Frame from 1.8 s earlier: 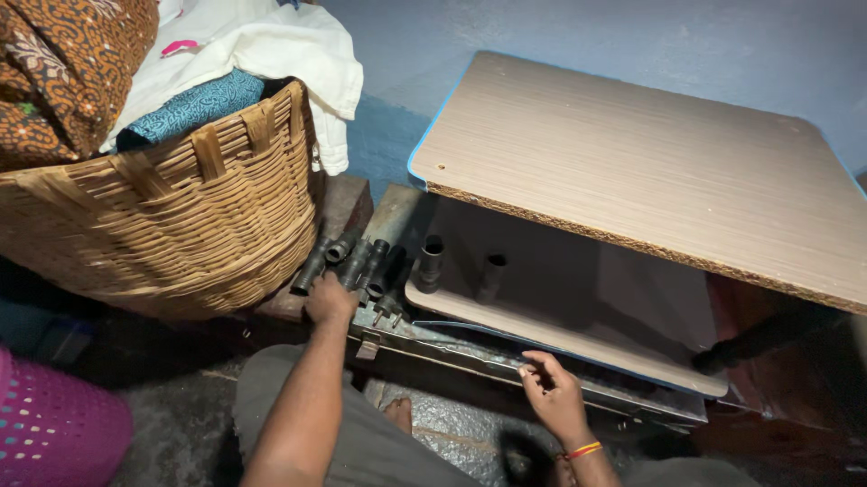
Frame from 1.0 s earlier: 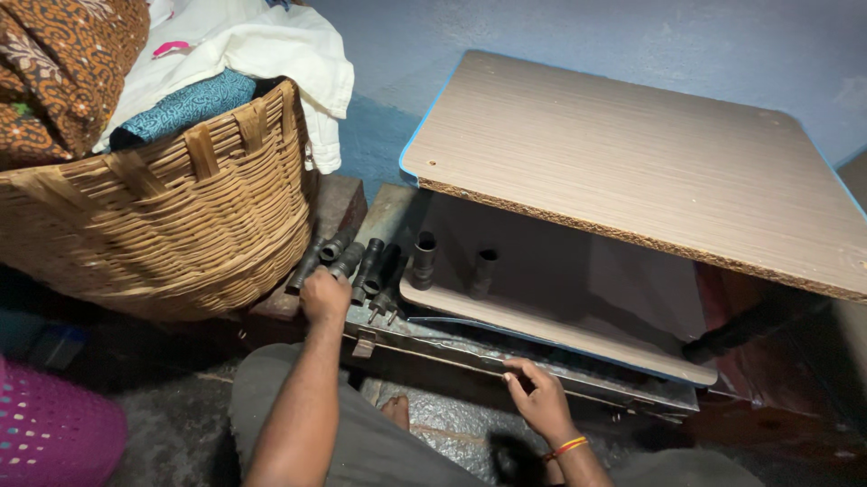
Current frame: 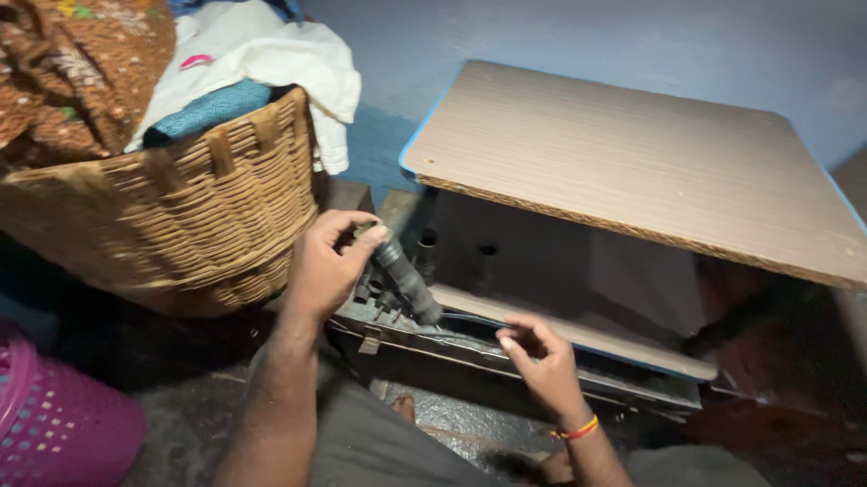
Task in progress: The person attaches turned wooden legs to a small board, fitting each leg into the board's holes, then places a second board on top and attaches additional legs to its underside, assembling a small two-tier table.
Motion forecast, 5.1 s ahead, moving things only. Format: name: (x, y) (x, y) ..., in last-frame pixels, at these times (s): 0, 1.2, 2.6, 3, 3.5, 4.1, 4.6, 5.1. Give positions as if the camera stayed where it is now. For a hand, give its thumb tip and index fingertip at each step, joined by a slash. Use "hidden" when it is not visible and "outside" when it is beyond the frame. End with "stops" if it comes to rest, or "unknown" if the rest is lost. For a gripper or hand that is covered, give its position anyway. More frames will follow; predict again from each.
black turned leg with threaded end: (402, 275) outside outside outside outside outside outside outside
wood-grain board with blue trim and exposed chipboard edge: (626, 162) (626, 162) (598, 140) (595, 142) (590, 141) (589, 141) (587, 155) (602, 153)
left hand: (381, 231)/(375, 223) (667, 282)/(660, 277) (722, 214)/(742, 238) (723, 218)/(746, 239) (720, 207)/(739, 227) (697, 219)/(715, 237) (694, 231)/(709, 252) (755, 231)/(738, 242)
right hand: (505, 342)/(506, 321) outside outside (865, 202)/outside (855, 188)/outside (829, 210)/outside (847, 238)/outside (842, 219)/outside

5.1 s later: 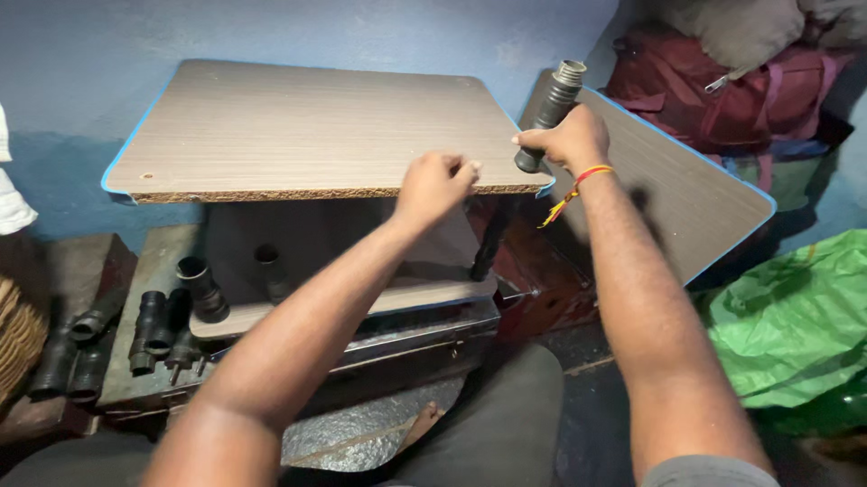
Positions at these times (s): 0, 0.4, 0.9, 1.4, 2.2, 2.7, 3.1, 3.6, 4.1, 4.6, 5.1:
left hand: (474, 168)/(468, 180) (540, 153)/(531, 130) (549, 164)/(528, 138) (546, 159)/(528, 141) (542, 166)/(530, 137) (547, 162)/(520, 139) (541, 160)/(532, 141) (547, 171)/(519, 144) (542, 168)/(537, 150) (549, 174)/(524, 140) (548, 165)/(542, 151)
right hand: (521, 145)/(545, 142) (525, 153)/(548, 142) (551, 108)/(565, 67) (540, 97)/(557, 71) (548, 105)/(558, 70) (548, 102)/(563, 72) (544, 108)/(558, 78) (533, 111)/(553, 86) (526, 105)/(548, 80) (538, 113)/(545, 89) (530, 110)/(545, 100)

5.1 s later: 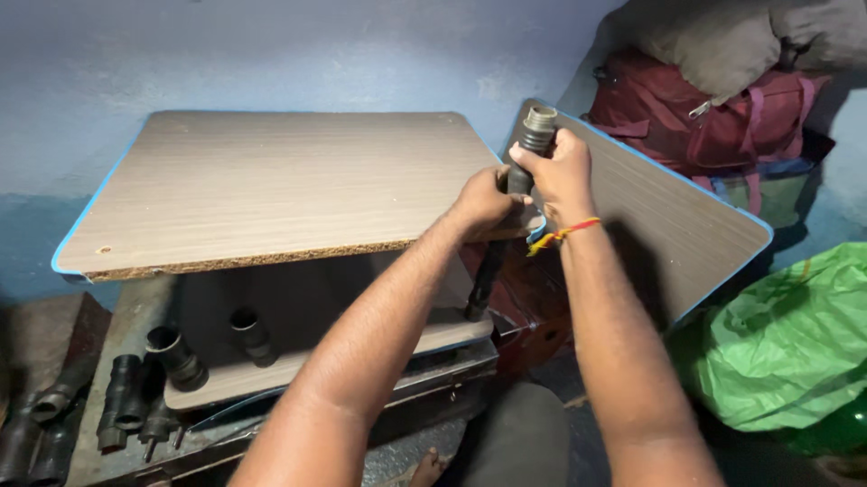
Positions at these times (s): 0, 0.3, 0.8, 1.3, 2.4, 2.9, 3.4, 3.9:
left hand: (535, 199)/(529, 185) (535, 199)/(509, 176) (531, 188)/(529, 171) (524, 196)/(512, 172) (520, 190)/(508, 177) (525, 192)/(505, 177) (522, 194)/(510, 169) (382, 319)/(376, 299)
right hand: (513, 147)/(528, 136) (511, 150)/(529, 138) (507, 145)/(541, 135) (517, 156)/(532, 137) (511, 147)/(531, 131) (513, 154)/(523, 135) (511, 150)/(517, 147) (536, 285)/(543, 284)

